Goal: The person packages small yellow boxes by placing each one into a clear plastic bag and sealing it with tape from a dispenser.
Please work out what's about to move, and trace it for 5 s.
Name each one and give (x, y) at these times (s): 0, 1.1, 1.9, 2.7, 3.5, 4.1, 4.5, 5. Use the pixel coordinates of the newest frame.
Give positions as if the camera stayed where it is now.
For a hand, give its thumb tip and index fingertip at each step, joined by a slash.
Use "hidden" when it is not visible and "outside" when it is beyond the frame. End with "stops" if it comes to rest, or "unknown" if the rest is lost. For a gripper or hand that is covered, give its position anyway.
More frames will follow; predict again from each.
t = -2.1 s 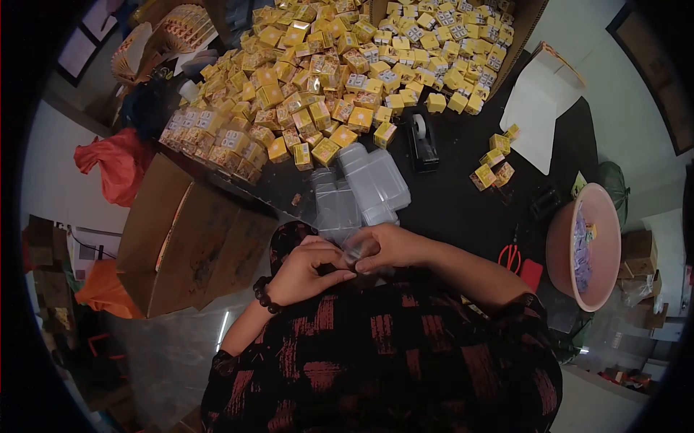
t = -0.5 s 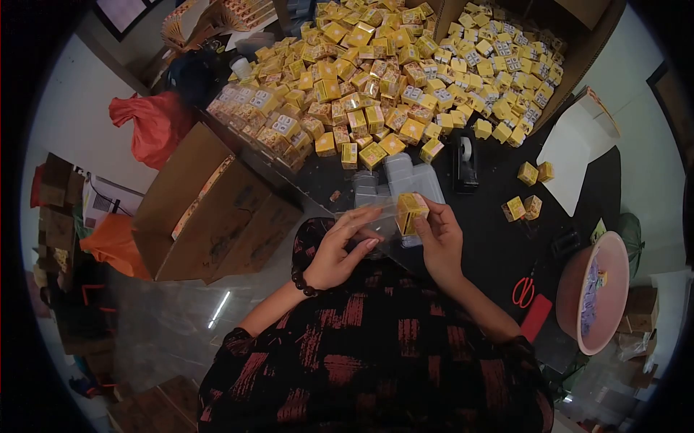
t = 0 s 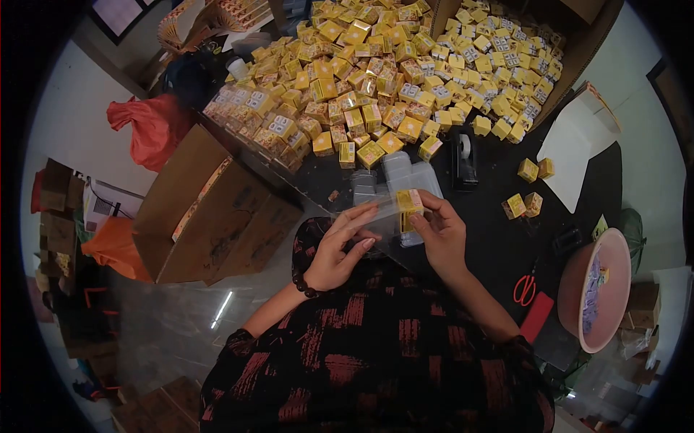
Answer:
clear plastic packaging box: (382, 216) (383, 227) (372, 214) (385, 203) (378, 229) (376, 257) (372, 247) (378, 247)
small yellow printed box: (410, 210) (384, 235) (376, 199) (381, 206) (360, 245) (367, 277) (362, 267) (367, 265)
yellow keychain cube with white buttons: (481, 126) (481, 126) (481, 126) (424, 195) (381, 232) (375, 254) (370, 241) (377, 242)
left hand: (370, 242)/(378, 212) (379, 244)/(377, 215) (367, 214)/(358, 198) (395, 223)/(389, 178) (391, 260)/(388, 205) (364, 231)/(394, 227) (383, 261)/(390, 219) (386, 264)/(394, 219)
right hand: (412, 217)/(417, 196) (395, 237)/(393, 216) (451, 168)/(446, 147) (430, 212)/(433, 177) (395, 238)/(392, 229) (384, 259)/(384, 244) (384, 249)/(380, 233) (393, 241)/(383, 229)

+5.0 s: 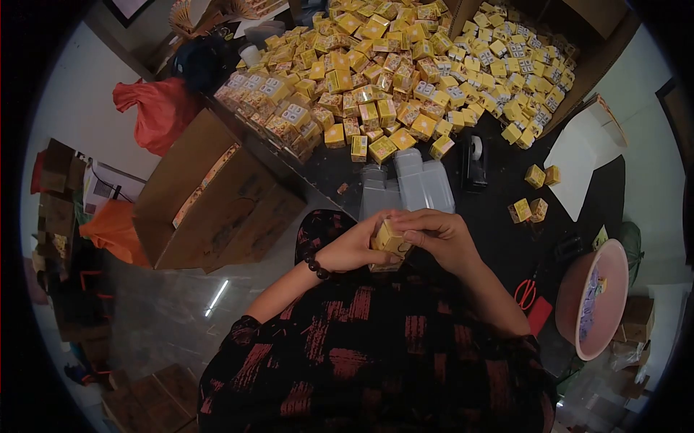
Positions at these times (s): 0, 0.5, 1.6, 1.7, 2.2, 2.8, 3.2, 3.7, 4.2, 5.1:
clear plastic packaging box: (389, 242) (392, 240) (401, 258) (401, 259) (402, 260) (388, 216) (399, 237) (396, 232) (390, 209) (376, 207)
small yellow printed box: (385, 259) (388, 253) (395, 271) (394, 272) (395, 275) (384, 226) (400, 253) (398, 248) (398, 226) (387, 221)
yellow keychain cube with white buttons: (390, 237) (396, 232) (406, 252) (405, 253) (406, 254) (390, 213) (400, 229) (396, 225) (386, 200) (369, 198)
left hand: (396, 259)/(406, 215) (395, 220)/(410, 217) (407, 245)/(423, 242) (406, 247)/(421, 244) (407, 249)/(423, 245) (397, 227)/(397, 198) (397, 227)/(411, 211) (391, 214)/(408, 208) (359, 186)/(401, 188) (347, 203)/(377, 188)
right hand: (406, 237)/(396, 224) (486, 175)/(489, 173) (475, 168)/(475, 173) (475, 167)/(474, 172) (479, 183)/(480, 177) (457, 215)/(454, 213) (410, 237)/(412, 241) (475, 168)/(474, 169) (475, 186)/(473, 186) (400, 230)/(397, 238)

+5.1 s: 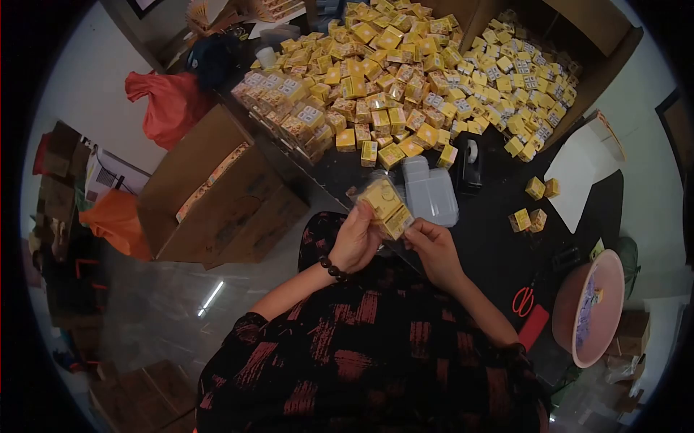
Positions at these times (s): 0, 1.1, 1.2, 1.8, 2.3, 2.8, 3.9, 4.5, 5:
clear plastic packaging box: (385, 208) (297, 107) stops
small yellow printed box: (396, 221) (287, 112) stops
yellow keychain cube with white buttons: (380, 199) (304, 102) stops
clear plastic packaging box: (382, 189) (388, 214) (384, 219) (377, 216) (389, 245) (404, 264) (387, 210) (394, 213) (394, 210)
small yellow printed box: (519, 220) (519, 220) (519, 220) (519, 220) (519, 220) (519, 220) (458, 197) (434, 199) (417, 202)
left hand: (360, 201)/(388, 189) (375, 229)/(358, 207) (371, 230)/(355, 213) (377, 248)/(368, 211) (380, 254)/(376, 248) (388, 280)/(388, 275) (397, 257)/(394, 197) (386, 231)/(399, 208) (393, 238)/(406, 222)
right hand: (408, 230)/(405, 238) (412, 235)/(415, 235) (408, 237)/(410, 236) (393, 241)/(393, 239) (394, 252)/(388, 237) (478, 218)/(494, 192) (440, 219)/(452, 188) (430, 215)/(447, 179) (424, 216)/(428, 191)

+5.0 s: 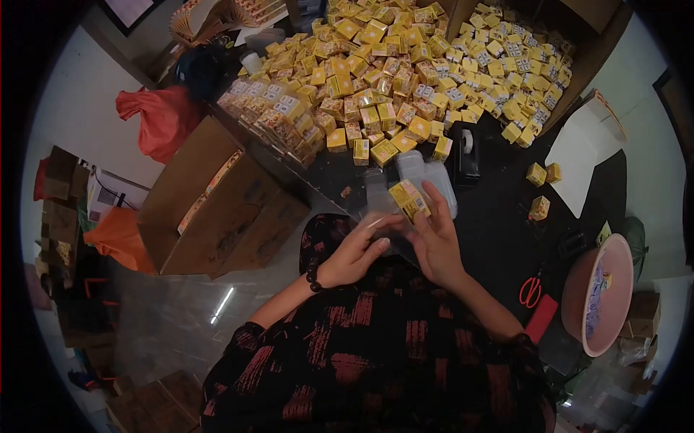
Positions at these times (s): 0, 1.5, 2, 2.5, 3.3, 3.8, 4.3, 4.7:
clear plastic packaging box: (385, 211) (390, 211) (371, 256) (407, 220) (392, 234) (399, 258) (392, 256) (392, 254)
small yellow printed box: (410, 200) (385, 201) (351, 263) (404, 231) (384, 249) (399, 276) (388, 271) (389, 268)
yellow keychain cube with white buttons: (511, 132) (511, 132) (504, 142) (439, 225) (398, 238) (400, 254) (394, 249) (395, 248)
left hand: (387, 240)/(399, 222) (384, 210)/(377, 193) (346, 280)/(377, 253) (416, 251)/(418, 199) (399, 267)/(408, 217) (389, 244)/(412, 223) (395, 266)/(409, 227) (394, 233)/(405, 222)
right hand: (417, 215)/(421, 188) (469, 160)/(471, 148) (506, 151)/(507, 131) (443, 237)/(449, 206) (409, 255)/(408, 238) (398, 259)/(403, 243) (408, 247)/(401, 238) (414, 242)/(409, 224)

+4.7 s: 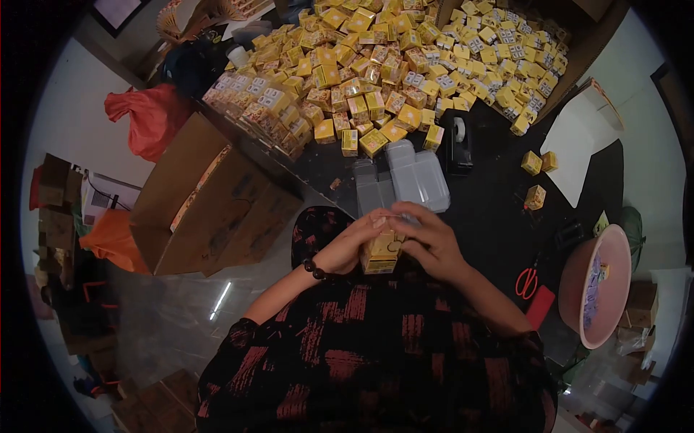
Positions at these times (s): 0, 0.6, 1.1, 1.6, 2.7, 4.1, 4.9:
clear plastic packaging box: (382, 248) (384, 249) (392, 247) (385, 217) (392, 235) (312, 165) (306, 158)
small yellow printed box: (378, 263) (380, 263) (387, 261) (380, 226) (393, 251) (304, 171) (298, 164)
yellow keychain cube with white buttons: (385, 242) (388, 242) (396, 240) (387, 216) (392, 227) (318, 160) (314, 152)
clear plastic packaging box: hidden hidden hidden hidden (374, 199) (374, 199) (358, 207)
black tape dispenser: (459, 143) (459, 143) (471, 156) (466, 153) stops
left hand: (383, 226)/(395, 215) (388, 239)/(401, 228) (396, 236)/(409, 228) (394, 229)/(394, 202) (390, 222)/(404, 209) (328, 165)/(311, 146) (351, 219)/(343, 210)
right hand: (404, 235)/(398, 217) (473, 161)/(471, 160) (465, 183)/(463, 187) (454, 212)/(453, 214) (473, 171)/(473, 169) (419, 211)/(430, 202) (411, 214)/(416, 202)

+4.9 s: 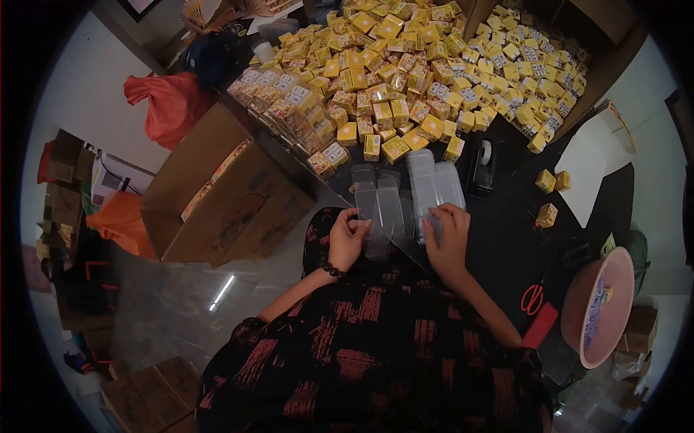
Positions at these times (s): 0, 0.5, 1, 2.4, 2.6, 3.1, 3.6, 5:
clear plastic packaging box: (376, 211) (385, 211) (394, 254) (392, 204) (395, 197) (372, 204) (313, 230) (355, 227)
small yellow printed box: (545, 181) (545, 181) (545, 181) (545, 181) (545, 181) (499, 186) (357, 211) (360, 234)
yellow keychain cube with white buttons: (537, 143) (537, 143) (537, 143) (520, 115) (519, 136) (511, 159) stops
left hand: (367, 223)/(360, 213) (372, 233)/(361, 202) (381, 274)/(380, 268) (367, 231)/(369, 203) (374, 217)/(374, 189) (363, 227)/(362, 195) (327, 250)/(324, 221) (359, 244)/(347, 210)
right hand: (428, 223)/(434, 211) (393, 245)/(390, 243) (398, 287)/(380, 253) (519, 125)/(527, 102) (512, 140)/(526, 123) (490, 195)/(508, 167) (365, 221)/(362, 195) (375, 223)/(370, 218)

